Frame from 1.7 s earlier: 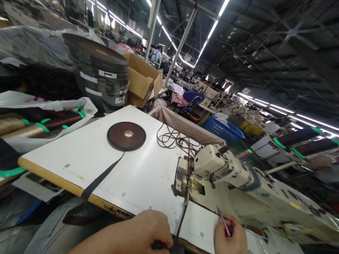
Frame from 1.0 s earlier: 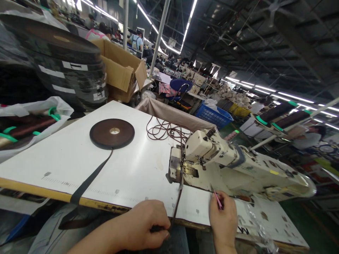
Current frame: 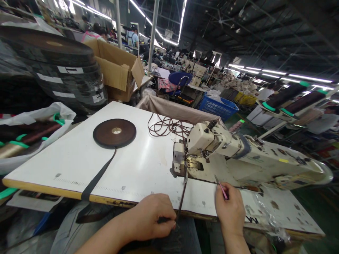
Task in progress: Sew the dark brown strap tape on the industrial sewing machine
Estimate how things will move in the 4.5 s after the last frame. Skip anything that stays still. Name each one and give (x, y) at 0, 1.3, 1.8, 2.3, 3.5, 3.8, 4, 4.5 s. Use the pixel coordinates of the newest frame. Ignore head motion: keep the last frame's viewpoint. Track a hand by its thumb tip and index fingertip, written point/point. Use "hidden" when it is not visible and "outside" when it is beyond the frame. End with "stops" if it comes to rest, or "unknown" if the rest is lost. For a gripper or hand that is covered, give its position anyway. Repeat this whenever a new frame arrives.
left hand: (173, 223)/(164, 227) (172, 223)/(165, 227) (173, 226)/(165, 228) (172, 227)/(166, 226) (175, 216)/(166, 219) (177, 215)/(171, 219) (179, 219)/(173, 224) (178, 221)/(169, 225)

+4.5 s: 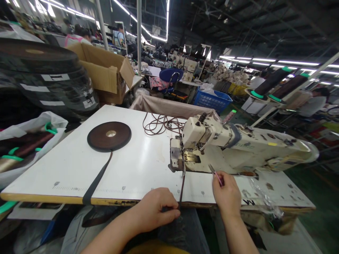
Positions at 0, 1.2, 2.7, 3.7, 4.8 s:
dark brown strap tape: (182, 191) (183, 199) (182, 190) (181, 192) (185, 203)
left hand: (179, 211)/(170, 217) (183, 220)/(181, 226) (196, 182)/(183, 181) (178, 200)/(176, 201) (192, 234)/(182, 226)
right hand: (216, 175)/(216, 174) (219, 176)/(217, 173) (223, 180)/(220, 176) (223, 180)/(220, 176) (186, 194)/(180, 199)

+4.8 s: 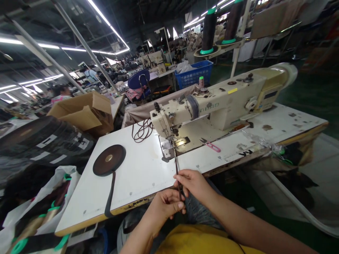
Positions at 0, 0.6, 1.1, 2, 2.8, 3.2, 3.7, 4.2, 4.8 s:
dark brown strap tape: (179, 182) (177, 182) (176, 182) (177, 175) (174, 182) (171, 191) (175, 187) (176, 182) (174, 182)
left hand: (187, 203)/(184, 201) (179, 202)/(185, 210) (184, 203)/(183, 206) (174, 181)/(174, 184) (169, 201)/(171, 203) (161, 215)/(163, 223) (148, 244)/(150, 253) (158, 226)/(158, 233) (160, 229)/(159, 233)
right hand: (174, 175)/(175, 181) (175, 175)/(172, 176) (174, 176)/(174, 178) (177, 180)/(178, 181) (172, 178)/(173, 183) (169, 191)/(169, 190) (173, 191)/(173, 188) (175, 183)/(174, 186) (173, 183)/(172, 187)

